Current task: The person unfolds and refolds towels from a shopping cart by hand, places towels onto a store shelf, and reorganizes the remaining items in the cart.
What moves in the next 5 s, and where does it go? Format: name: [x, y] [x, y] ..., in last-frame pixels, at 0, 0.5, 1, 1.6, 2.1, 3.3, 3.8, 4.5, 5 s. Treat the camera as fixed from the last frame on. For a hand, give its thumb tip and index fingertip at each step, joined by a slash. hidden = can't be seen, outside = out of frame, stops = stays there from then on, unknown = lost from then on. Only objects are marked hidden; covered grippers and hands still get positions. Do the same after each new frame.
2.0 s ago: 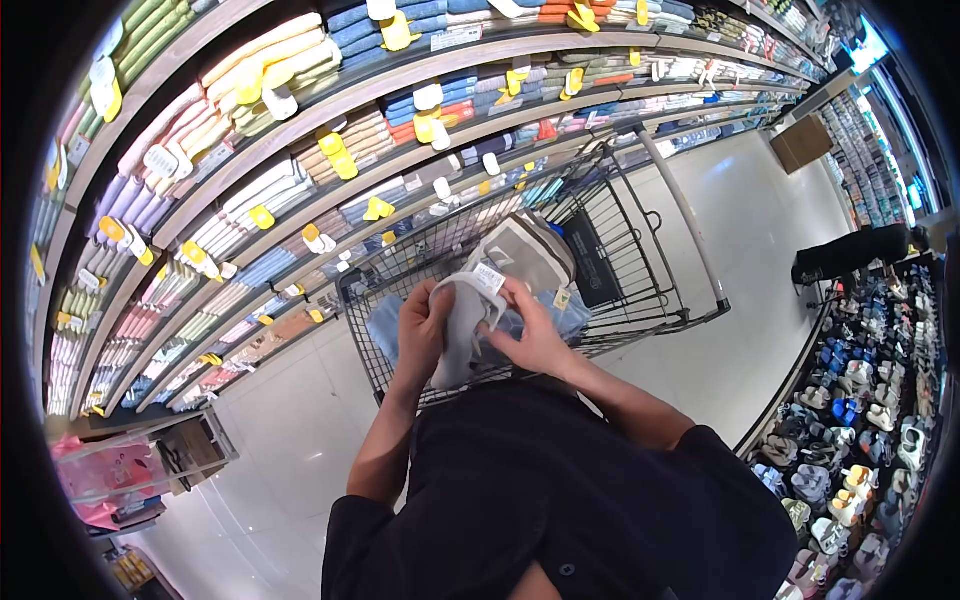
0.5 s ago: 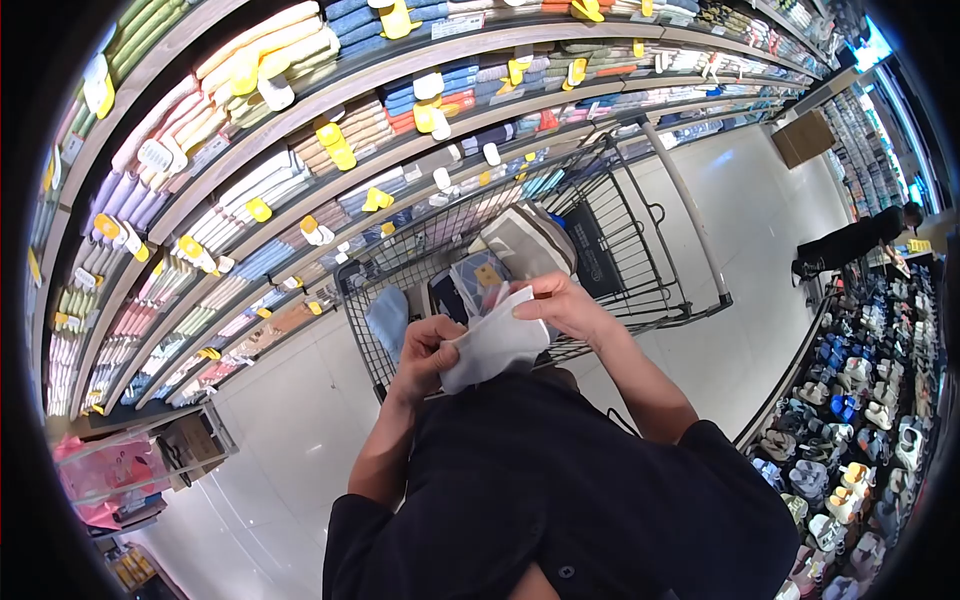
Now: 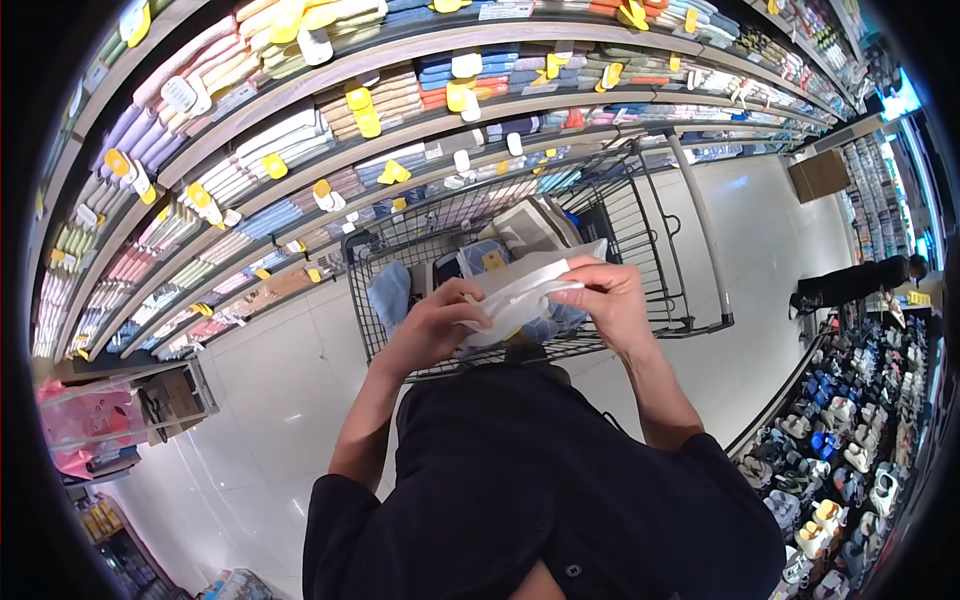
white towel with yellow tag: [522, 297] [547, 295] [523, 282] [526, 278] [524, 273] [508, 301] [546, 263] [531, 273] [531, 274]
left hand: [474, 331]/[483, 323] [475, 315]/[480, 304] [417, 288]/[416, 279] [406, 270]/[406, 262] [405, 274]/[399, 265] [416, 266]/[413, 259] [445, 294]/[443, 284] [473, 243]/[469, 243] [482, 255]/[477, 249]
right hand: [557, 299]/[553, 282] [610, 272]/[613, 256] [646, 251]/[644, 247] [645, 258]/[650, 250] [640, 264]/[641, 254] [616, 271]/[617, 267] [630, 318]/[628, 315] [593, 262]/[594, 264] [588, 263]/[589, 261]

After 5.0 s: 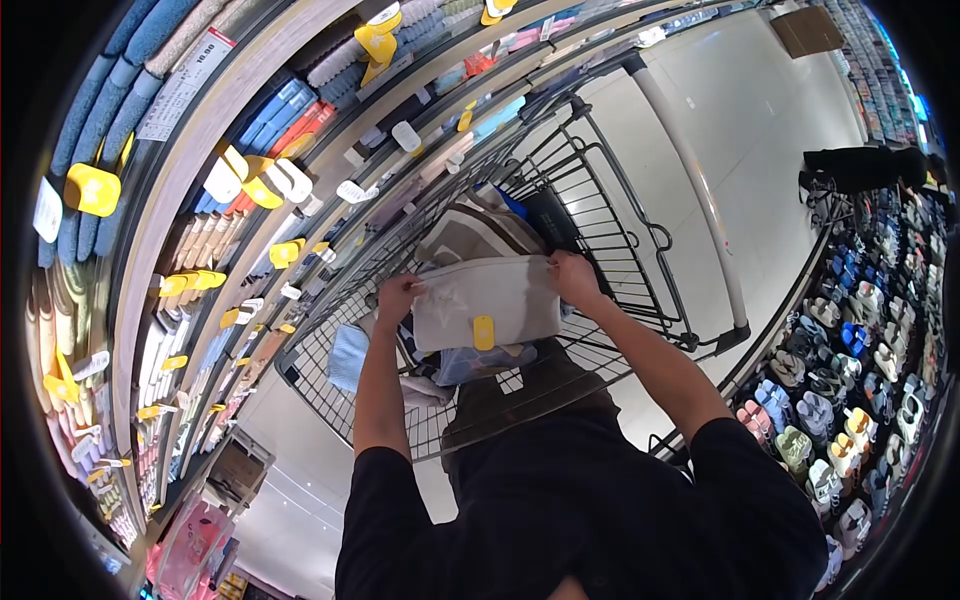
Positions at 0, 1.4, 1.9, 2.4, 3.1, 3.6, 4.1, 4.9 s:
white towel with yellow tag: [485, 301] [416, 438] [412, 468] [402, 445] [382, 471] [393, 501] [402, 518] [357, 534]
left hand: [423, 290]/[416, 282] [321, 420]/[312, 410] [312, 436]/[302, 435] [326, 422]/[319, 420] [327, 420]/[341, 386] [326, 470]/[341, 433] [329, 496]/[347, 467] [337, 537]/[326, 480]
right hand: [551, 268]/[552, 263] [547, 447]/[546, 444] [534, 492]/[544, 489] [495, 450]/[490, 467] [436, 562]/[416, 561] [332, 525]/[316, 506] [322, 529]/[332, 498] [379, 559]/[352, 532]

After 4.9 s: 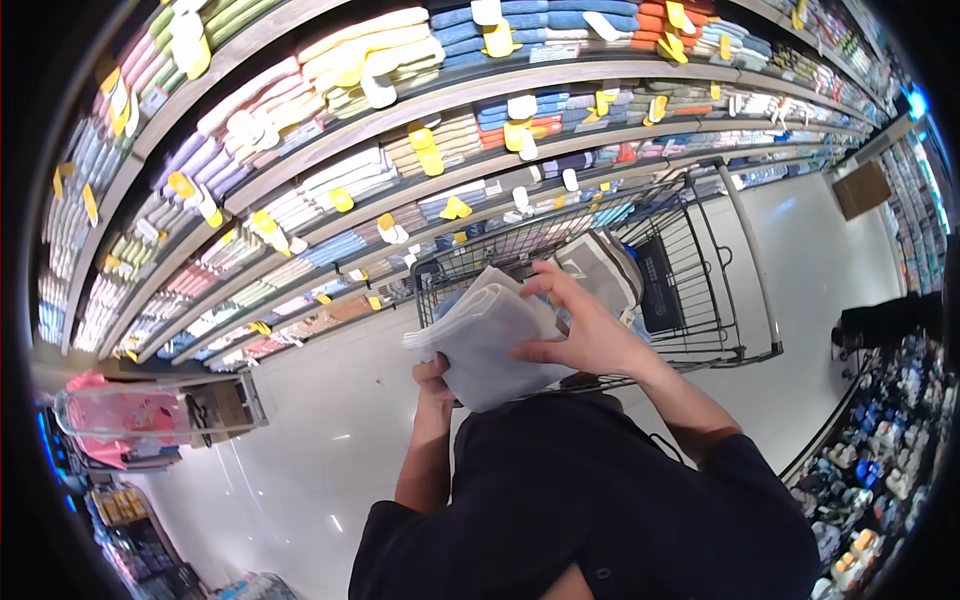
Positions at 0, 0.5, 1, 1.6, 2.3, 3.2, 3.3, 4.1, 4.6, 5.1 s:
white towel with yellow tag: [487, 342] [507, 347] [503, 365] [498, 346] [500, 337] [514, 286] [525, 293] [534, 334] [533, 294] [496, 244]
left hand: [439, 362]/[464, 311] [456, 367]/[465, 325] [496, 366]/[510, 316] [470, 330]/[460, 315] [472, 319]/[460, 306] [447, 266]/[480, 260] [436, 296]/[488, 275] [484, 321]/[509, 311] [498, 289]/[496, 276] [453, 239]/[459, 238]
right hand: [520, 343]/[530, 286] [537, 323]/[537, 307] [510, 348]/[507, 326] [552, 365]/[554, 345] [553, 335]/[563, 317] [542, 319]/[529, 282] [526, 338]/[498, 315] [564, 311]/[551, 313] [558, 269]/[550, 270] [521, 219]/[512, 225]

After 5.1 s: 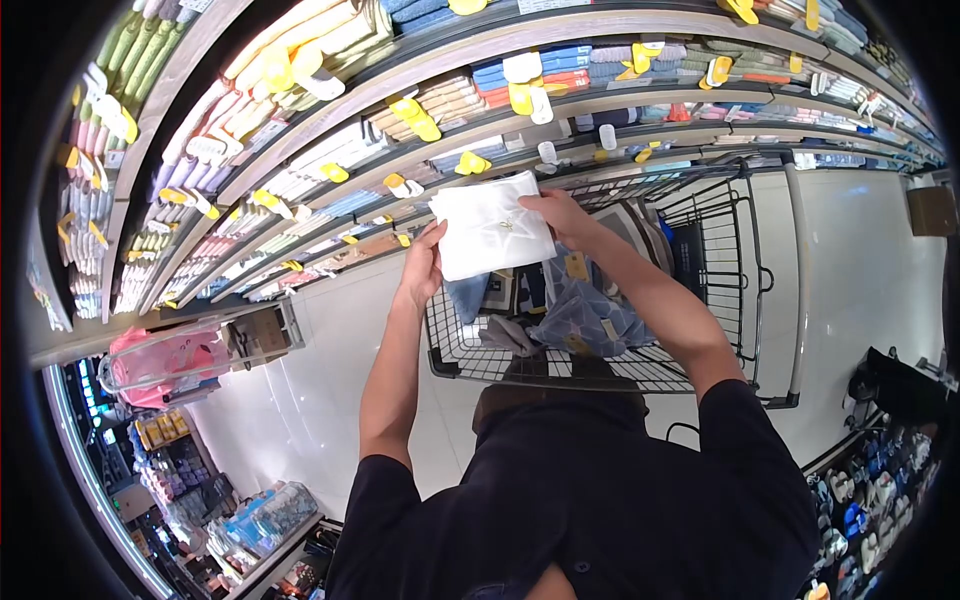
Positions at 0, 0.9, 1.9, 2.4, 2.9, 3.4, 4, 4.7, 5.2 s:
white towel with yellow tag: [492, 226] [483, 160] hidden hidden hidden hidden hidden hidden hidden
small light gray towel: [507, 334] [507, 334] [507, 334] [507, 334] [515, 347] [523, 314] [617, 336] [607, 346] [612, 346]
left hand: [443, 221]/[454, 215] [437, 159]/[436, 148] [442, 180]/[443, 172] [505, 306]/[496, 289] [501, 354]/[496, 348] [483, 319]/[499, 319] [583, 343]/[593, 336] [559, 375]/[559, 368] [504, 335]/[503, 322]
right hand: [521, 202]/[515, 203] [512, 126]/[506, 128] [514, 129]/[523, 121] [671, 328]/[670, 320] [680, 366]/[680, 365] [648, 358]/[650, 343] [636, 340]/[625, 326] [646, 368]/[636, 360] [656, 364]/[644, 351]

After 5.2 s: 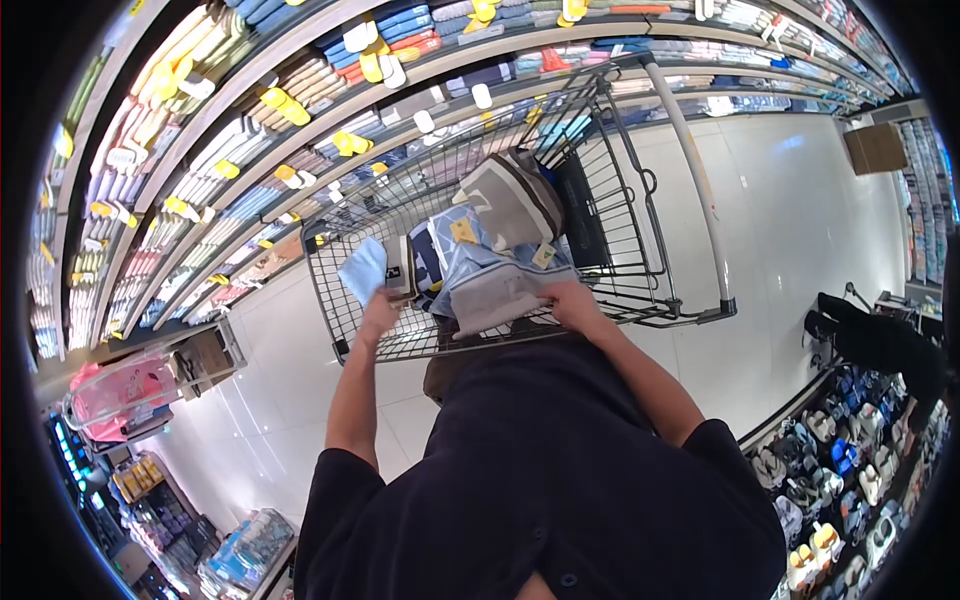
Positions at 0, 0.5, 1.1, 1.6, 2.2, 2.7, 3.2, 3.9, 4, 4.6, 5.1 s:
small light gray towel: [502, 295] [524, 287] [539, 278] [536, 279] [546, 284] [526, 281] [508, 277] stops
plain light blue towel: [363, 268] [368, 270] [374, 284] [436, 261] [476, 265] [553, 272] [550, 242] [532, 230] stops
small beige towel with black label: [398, 267] [398, 267] [398, 267] [398, 267] [398, 267] [398, 267] [398, 267] [399, 304] [389, 305] stops
navy towel with pale border: [426, 259] [426, 259] [426, 259] [426, 259] [426, 259] [426, 259] [426, 259] [426, 259] [426, 259] [436, 278] [385, 258]
left hand: [400, 306]/[399, 293] [367, 286]/[345, 256] [374, 302]/[364, 290] [411, 265]/[408, 248] [458, 267]/[458, 246] [544, 295]/[524, 260] [401, 307]/[398, 300] [383, 317]/[386, 308] [381, 324]/[385, 308] [436, 262]/[425, 251] [378, 262]/[365, 247]
right hand: [553, 307]/[538, 295] [571, 291]/[558, 278] [580, 279]/[581, 266] [576, 282]/[574, 267] [569, 265]/[563, 255] [559, 264]/[560, 250] [582, 235]/[591, 220] [550, 313]/[549, 307] [552, 304]/[552, 298] stops

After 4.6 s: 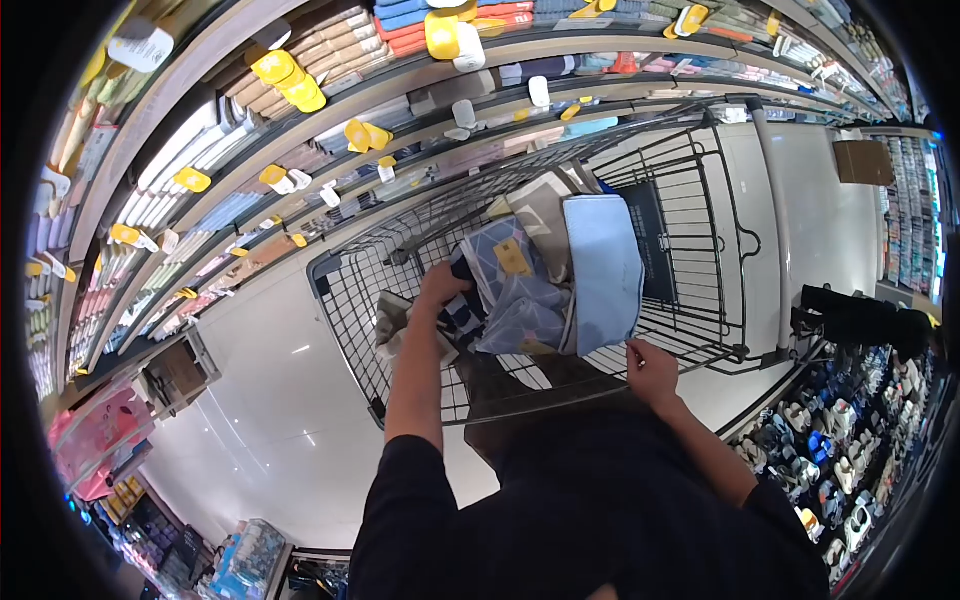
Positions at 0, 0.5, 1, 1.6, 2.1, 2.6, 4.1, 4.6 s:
small beige towel with black label: [399, 325] [399, 325] [399, 325] [399, 325] [399, 325] [399, 325] [442, 357] [559, 355]
navy towel with pale border: [462, 300] [400, 276] [393, 282] [393, 282] [393, 282] [393, 282] hidden hidden
navy towel with pale border: hidden [467, 307] [476, 321] [399, 294] [414, 307] stops
blue patterned towel with yellow tag: [525, 316] [525, 316] [525, 316] [525, 316] [514, 325] [537, 296] [512, 299] hidden
blue patterned towel with yellow tag: [502, 256] [502, 256] [502, 256] [502, 256] [519, 260] [575, 257] hidden hidden
large taupe striped towel: [545, 213] [545, 213] [545, 213] [545, 213] [545, 213] [565, 196] [581, 242] [581, 242]
left hand: [470, 287]/[452, 270] [405, 293]/[388, 275] [480, 335]/[463, 320] [438, 302]/[431, 271] [552, 321]/[527, 287] [591, 329]/[583, 292] [439, 364]/[430, 346] [521, 365]/[504, 324]
right hand: [631, 351]/[631, 343] [632, 349]/[631, 342] [633, 348]/[632, 341] [632, 349]/[630, 342] [631, 348]/[631, 342] [631, 345]/[630, 339] [623, 345]/[622, 337] [631, 362]/[594, 337]

